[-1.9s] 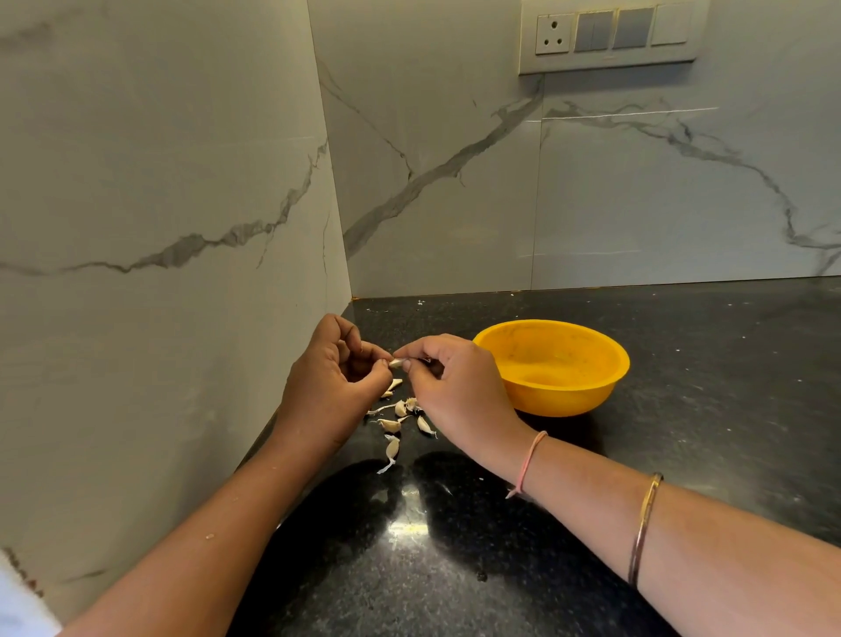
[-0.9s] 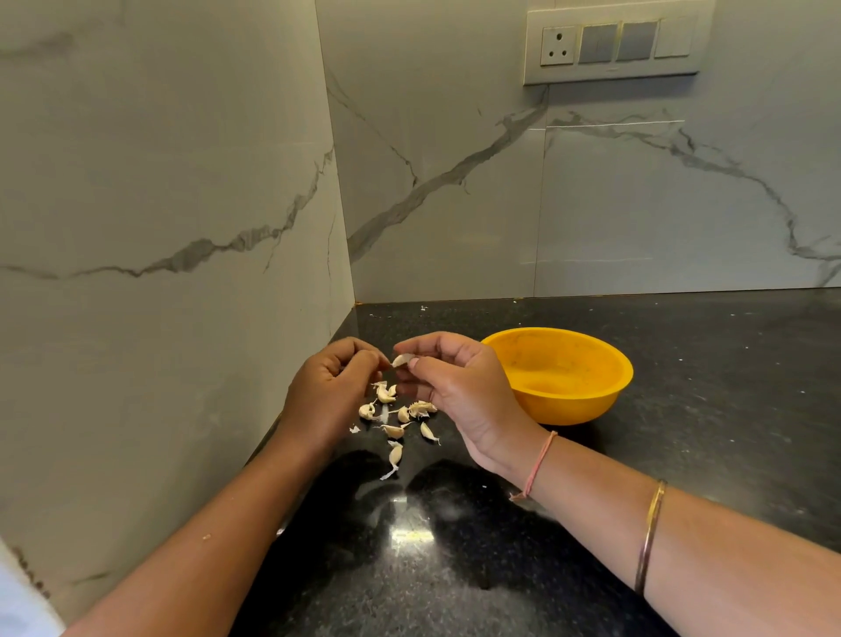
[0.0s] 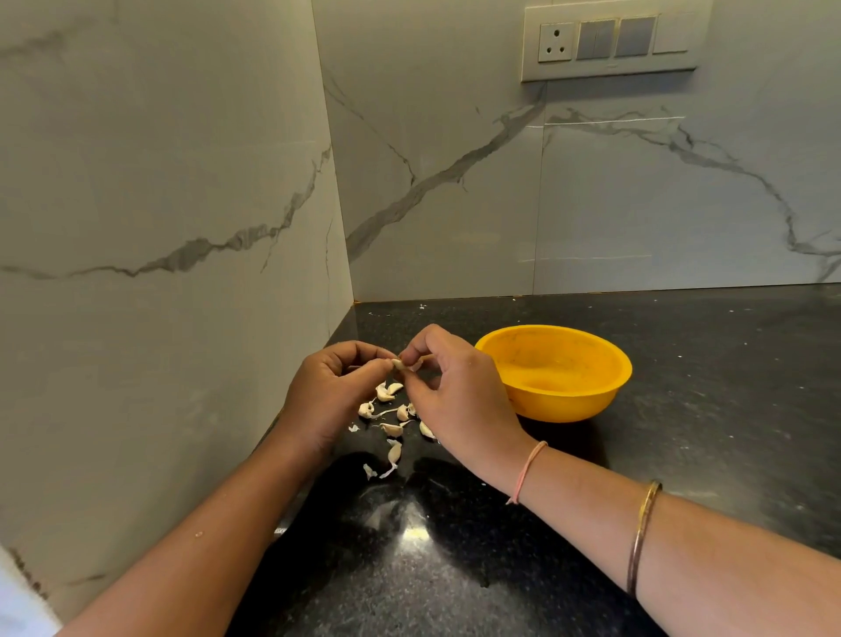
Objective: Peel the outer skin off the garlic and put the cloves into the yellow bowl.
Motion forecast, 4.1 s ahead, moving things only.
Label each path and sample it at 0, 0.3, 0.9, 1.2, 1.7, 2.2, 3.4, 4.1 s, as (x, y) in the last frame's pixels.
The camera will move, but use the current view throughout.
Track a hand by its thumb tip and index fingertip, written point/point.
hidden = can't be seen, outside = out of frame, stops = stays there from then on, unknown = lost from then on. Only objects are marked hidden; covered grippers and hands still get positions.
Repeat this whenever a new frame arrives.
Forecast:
left hand: (391, 359)/(401, 362) (391, 367)/(402, 367) (387, 364)/(396, 367) (379, 347)/(385, 368) (391, 362)/(398, 361) (393, 366)/(398, 371) (390, 358)/(398, 358) (389, 365)/(396, 367)

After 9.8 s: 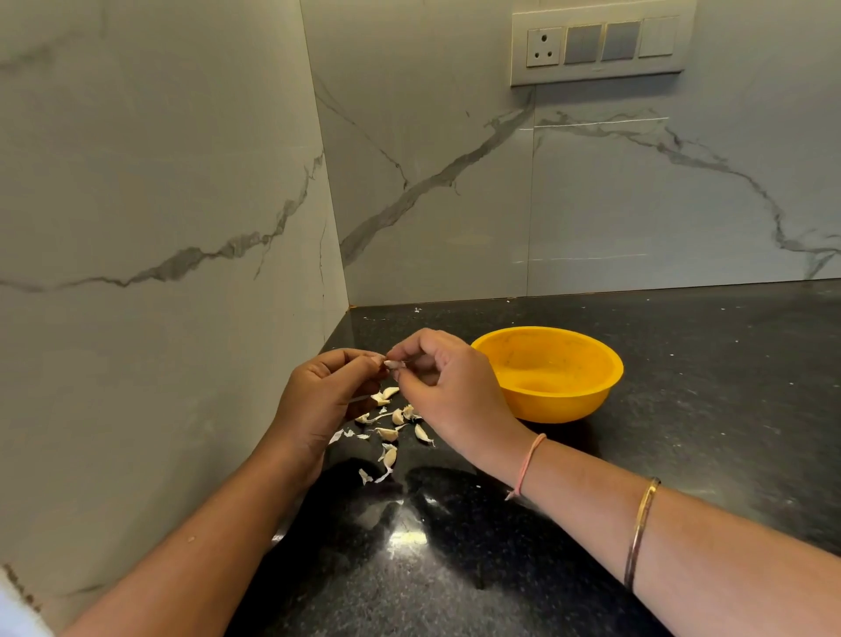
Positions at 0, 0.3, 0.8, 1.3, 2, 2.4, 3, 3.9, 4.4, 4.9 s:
small garlic clove: (393, 364) (393, 366) (388, 364) (390, 367) (380, 369) (383, 358) (398, 344) (403, 359) (408, 358) (398, 359)
left hand: (377, 358)/(388, 362) (383, 363)/(391, 365) (389, 366)/(397, 369) (388, 368)/(397, 367) (382, 373)/(398, 383) (379, 362)/(395, 363) (392, 353)/(396, 351) (403, 371)/(406, 381) (403, 366)/(395, 378) (394, 352)/(402, 387)
right hand: (394, 366)/(387, 357) (398, 369)/(393, 361) (396, 365)/(390, 362) (402, 366)/(389, 366) (396, 368)/(383, 367) (395, 362)/(384, 351) (398, 349)/(392, 342) (399, 338)/(398, 356) (406, 314)/(405, 381) (397, 334)/(416, 390)

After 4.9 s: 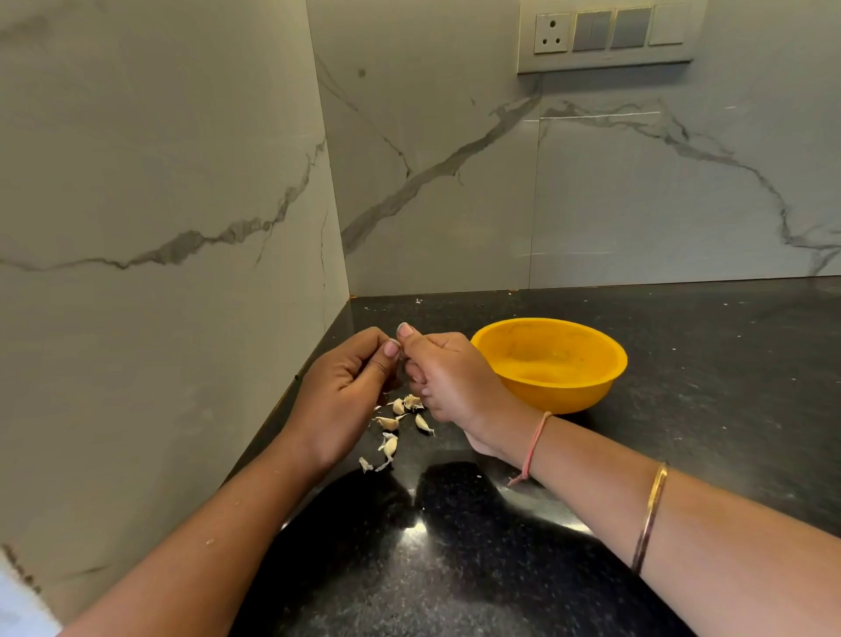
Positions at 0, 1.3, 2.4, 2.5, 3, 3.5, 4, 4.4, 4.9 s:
left hand: (396, 341)/(403, 376) (391, 350)/(402, 361) (381, 347)/(389, 353) (381, 346)/(387, 354) (379, 342)/(390, 359) (369, 330)/(391, 340) (388, 338)/(395, 330) (389, 345)/(393, 342) (390, 346)/(392, 349)
right hand: (399, 323)/(418, 379) (395, 327)/(389, 372) (395, 338)/(388, 347) (390, 343)/(383, 348) (403, 333)/(391, 333) (410, 334)/(399, 328) (395, 343)/(395, 332) (396, 351)/(388, 339) (396, 350)/(387, 341)

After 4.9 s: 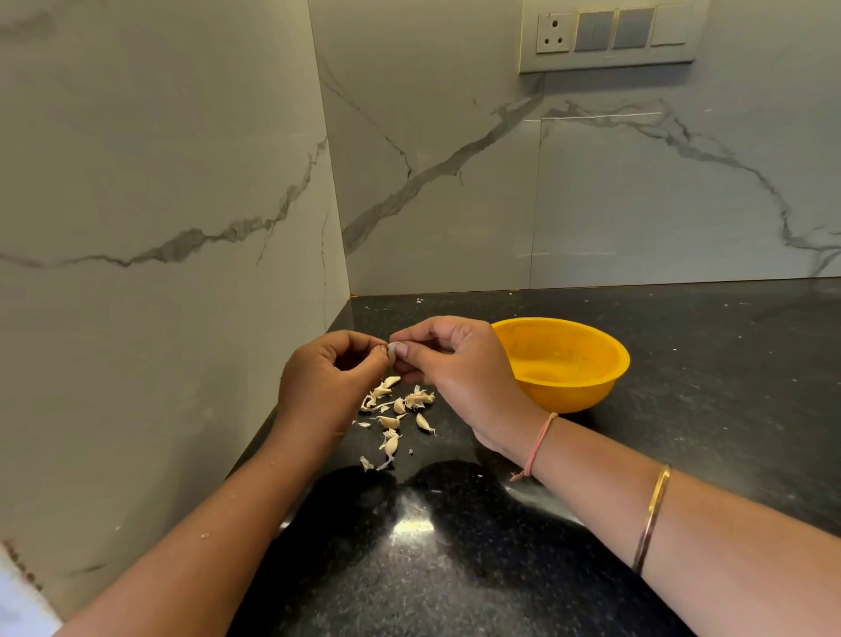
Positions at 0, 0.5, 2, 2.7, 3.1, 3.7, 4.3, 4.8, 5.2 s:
small garlic clove: (392, 349) (392, 344) (396, 340) (390, 354) (394, 342) (392, 333) stops
left hand: (391, 345)/(394, 348) (381, 341)/(387, 344) (379, 337)/(394, 336) (389, 350)/(393, 354) (361, 317)/(377, 345) (397, 340)/(392, 337) (390, 341)/(390, 335) stops
right hand: (398, 349)/(388, 340) (394, 353)/(388, 332) (404, 340)/(393, 332) (396, 349)/(386, 340) (401, 341)/(392, 337) (399, 330)/(390, 345) (394, 336)/(389, 331) (391, 342)/(384, 337) (389, 343)/(385, 341)

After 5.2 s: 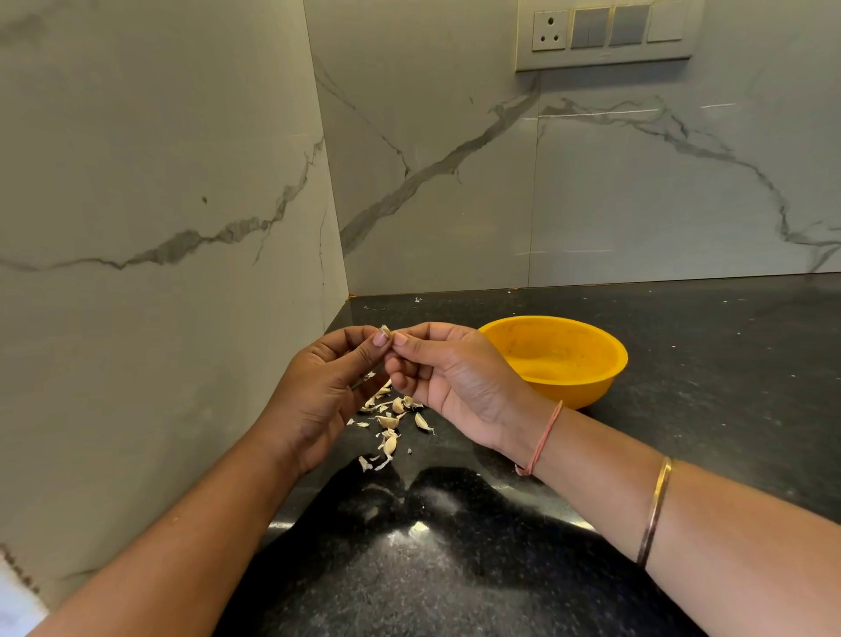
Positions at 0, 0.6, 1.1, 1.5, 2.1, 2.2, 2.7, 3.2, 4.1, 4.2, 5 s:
small garlic clove: (386, 332) (389, 331) (388, 336) (390, 341) (399, 339) (397, 336) (390, 339) (388, 341) (399, 343) (397, 342) (388, 355)
left hand: (381, 340)/(390, 336) (381, 336)/(384, 333) (380, 337)/(374, 334) (381, 336)/(367, 325) (386, 337)/(394, 332) (391, 338)/(394, 331) (385, 336)/(390, 336) (386, 342)/(393, 344) (374, 337)/(376, 326) (376, 342)/(388, 336) (389, 354)/(394, 357)
right hand: (387, 343)/(382, 340) (393, 336)/(392, 333) (390, 348)/(387, 326) (386, 353)/(377, 335) (396, 343)/(388, 328) (397, 343)/(393, 329) (387, 352)/(392, 342) (386, 356)/(390, 347) (397, 345)/(397, 333) (398, 342)/(398, 333) (391, 355)/(382, 347)

